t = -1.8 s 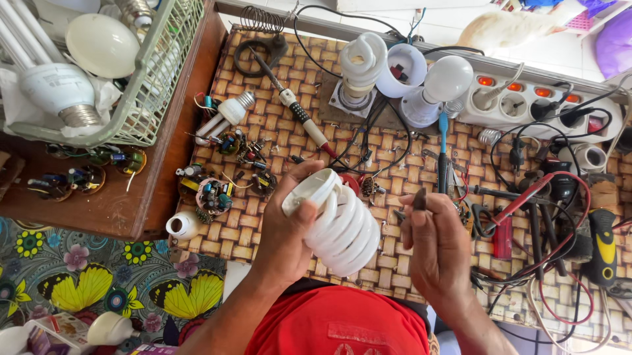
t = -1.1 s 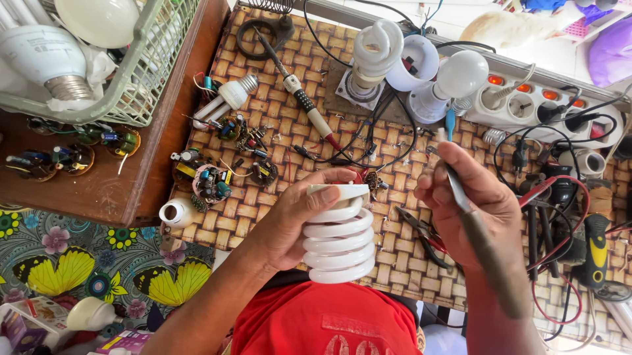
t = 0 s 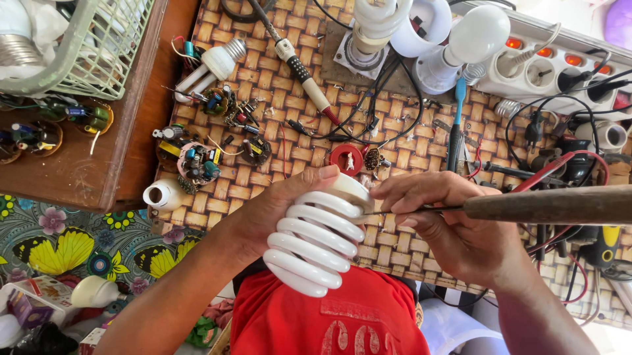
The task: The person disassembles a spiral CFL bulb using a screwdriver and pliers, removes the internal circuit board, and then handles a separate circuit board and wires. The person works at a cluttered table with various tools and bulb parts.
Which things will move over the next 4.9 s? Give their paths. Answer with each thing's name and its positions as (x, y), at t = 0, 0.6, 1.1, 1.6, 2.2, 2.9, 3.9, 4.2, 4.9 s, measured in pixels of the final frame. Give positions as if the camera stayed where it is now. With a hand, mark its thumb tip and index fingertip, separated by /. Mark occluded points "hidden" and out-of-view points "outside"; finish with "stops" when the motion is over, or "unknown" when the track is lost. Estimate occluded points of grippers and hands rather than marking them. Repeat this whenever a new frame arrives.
large white spiral CFL bulb with open base: (318, 235) (332, 251) (327, 220) (329, 207) (329, 208) (336, 209) stops
wooden-handled screwdriver: (484, 208) (461, 227) (455, 199) (442, 221) (412, 257) (440, 201) (438, 181) (443, 203) (432, 245)
left hand: (330, 172)/(351, 218) (356, 206)/(364, 224) (336, 186)/(350, 176) (324, 182)/(339, 154) (329, 190)/(342, 155) (334, 204)/(339, 159) (329, 192)/(345, 162) (336, 200)/(344, 161) (334, 194)/(346, 161)
right hand: (408, 216)/(399, 210) (420, 227)/(391, 231) (383, 198)/(378, 194) (363, 188)/(371, 183) (362, 208)/(363, 205) (380, 190)/(387, 186) (379, 182)/(382, 180) (376, 188)/(384, 186) (373, 202)/(381, 199)

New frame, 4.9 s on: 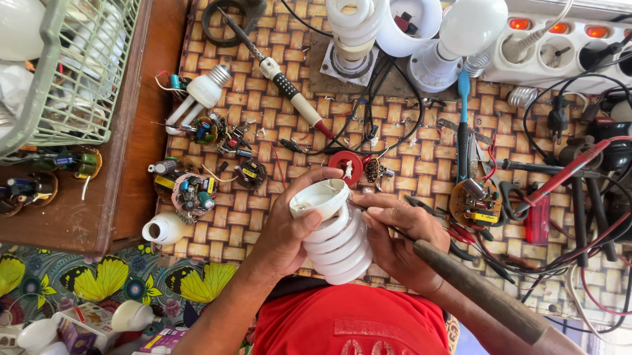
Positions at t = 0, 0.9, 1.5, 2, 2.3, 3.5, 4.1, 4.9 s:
large white spiral CFL bulb with open base: (332, 232) (331, 228) (335, 229) (333, 228) (333, 232) (336, 234) (340, 250) (334, 245)
wooden-handled screwdriver: (439, 262) (431, 276) (423, 251) (445, 247) (441, 256) (443, 188) (438, 193) (458, 245)
left hand: (321, 216)/(339, 175) (328, 219)/(332, 172) (329, 216)/(336, 174) (318, 220)/(333, 177) (321, 224)/(336, 182) (380, 263)/(318, 198) (384, 273)/(332, 214) (305, 230)/(336, 187)
right hand: (369, 218)/(378, 214) (358, 218)/(363, 221) (359, 203)/(363, 204) (368, 218)/(379, 210) (364, 214)/(376, 210) (384, 202)/(387, 193) (381, 212)/(381, 205) (373, 219)/(373, 210)

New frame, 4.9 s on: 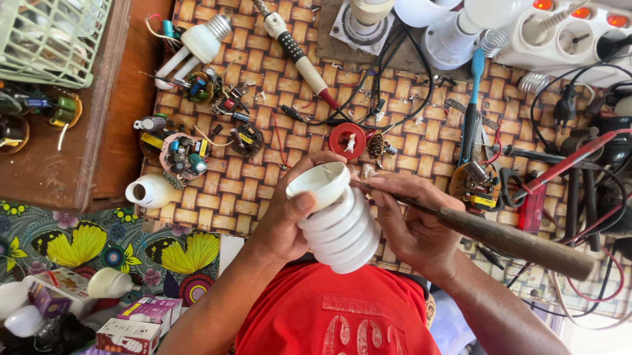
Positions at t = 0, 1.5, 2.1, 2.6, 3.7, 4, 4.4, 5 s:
large white spiral CFL bulb with open base: (334, 217) (306, 218) (304, 220) (305, 225) (310, 225) stops
wooden-handled screwdriver: (462, 223) (463, 193) (457, 194) (452, 196) (462, 211) (451, 163) (463, 192) (458, 166)
left hand: (307, 199)/(339, 159) (314, 147)/(356, 203) (320, 148)/(356, 204) (320, 154)/(354, 210) (322, 155)/(352, 212) (319, 157)/(310, 199) (319, 156)/(356, 208) (313, 157)/(338, 208)
right hand: (376, 193)/(378, 183) (382, 204)/(371, 200) (380, 204)/(372, 203) (375, 204)/(365, 205) (374, 211)/(363, 209) (373, 206)/(358, 208) (383, 206)/(378, 208) (374, 203)/(361, 204)

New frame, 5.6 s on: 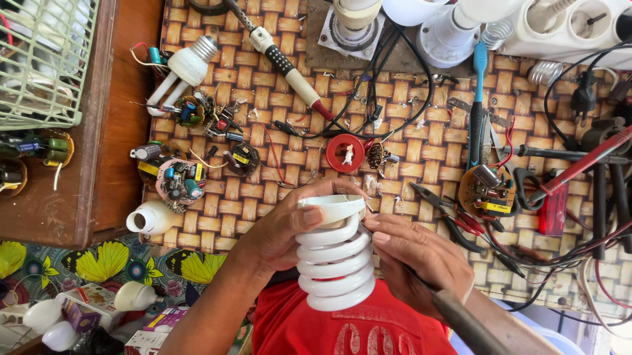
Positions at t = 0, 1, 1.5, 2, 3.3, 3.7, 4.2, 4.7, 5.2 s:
large white spiral CFL bulb with open base: (334, 252) (339, 241) (331, 232) (340, 250) (313, 160) (319, 169) (327, 172) (327, 175) (320, 169)
wooden-handled screwdriver: (446, 306) (452, 303) (408, 326) (493, 293) (508, 262) (502, 281) (504, 287) (494, 265) (460, 199)
left hand: (318, 218)/(359, 196) (332, 263)/(345, 186) (337, 256)/(338, 177) (330, 190)/(372, 185) (282, 193)/(316, 122) (316, 206)/(328, 133) (323, 214)/(342, 144) (343, 222)/(332, 135) (354, 214)/(309, 150)
right hand: (380, 250)/(379, 237) (379, 246)/(376, 229) (368, 257)/(360, 238) (432, 226)/(404, 198) (440, 199)/(422, 169) (399, 232)/(388, 219) (392, 237)/(384, 226) (387, 235)/(377, 223) (380, 205)/(367, 201)

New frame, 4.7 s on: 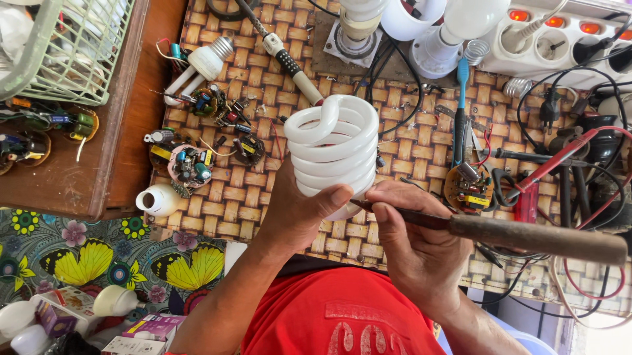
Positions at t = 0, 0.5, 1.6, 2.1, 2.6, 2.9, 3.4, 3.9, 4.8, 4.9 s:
large white spiral CFL bulb with open base: (332, 155) (325, 151) (316, 153) (311, 153) (308, 154) (303, 156) (302, 155) (297, 155) (304, 154) (307, 158)
wooden-handled screwdriver: (472, 229) (445, 181) (442, 237) (433, 266) (434, 258) (412, 272) (356, 292) (413, 279) (356, 286) (367, 282)
left hand: (346, 191)/(337, 125) (354, 190)/(316, 136) (320, 193)/(333, 138) (319, 204)/(324, 135) (326, 207)/(323, 141) (326, 199)/(326, 144) (329, 188)/(312, 140) (322, 191)/(311, 139) (334, 184)/(311, 141) (339, 188)/(316, 143)
right hand: (383, 207)/(374, 197) (376, 186)/(365, 184) (360, 209)/(357, 202) (358, 219)/(354, 206) (356, 216)/(352, 206) (344, 218)/(345, 205) (338, 231)/(329, 210) (347, 214)/(346, 207) (339, 230)/(332, 206) (344, 225)/(335, 204)

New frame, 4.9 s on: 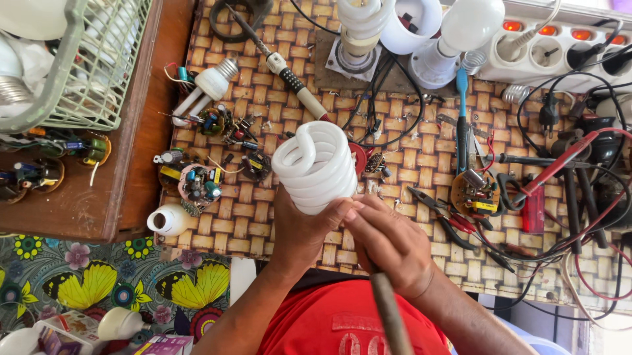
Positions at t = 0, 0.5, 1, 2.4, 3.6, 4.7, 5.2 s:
large white spiral CFL bulb with open base: (316, 171) (311, 172) (307, 174) (303, 180) (305, 175) (307, 180) (303, 176)
wooden-handled screwdriver: (383, 292) (426, 291) (405, 296) (428, 277) (415, 277) (397, 287) (406, 284)
left hand: (349, 199)/(323, 156) (339, 215)/(318, 155) (354, 214)/(329, 175) (314, 221)/(307, 161) (330, 198)/(306, 158) (316, 205)/(313, 164) (314, 199)/(307, 160)
right hand: (356, 235)/(346, 215) (362, 236)/(358, 225) (354, 229)/(349, 218) (355, 233)/(354, 220) (349, 223)/(342, 217) (355, 213)/(353, 212) (346, 234)/(343, 223)

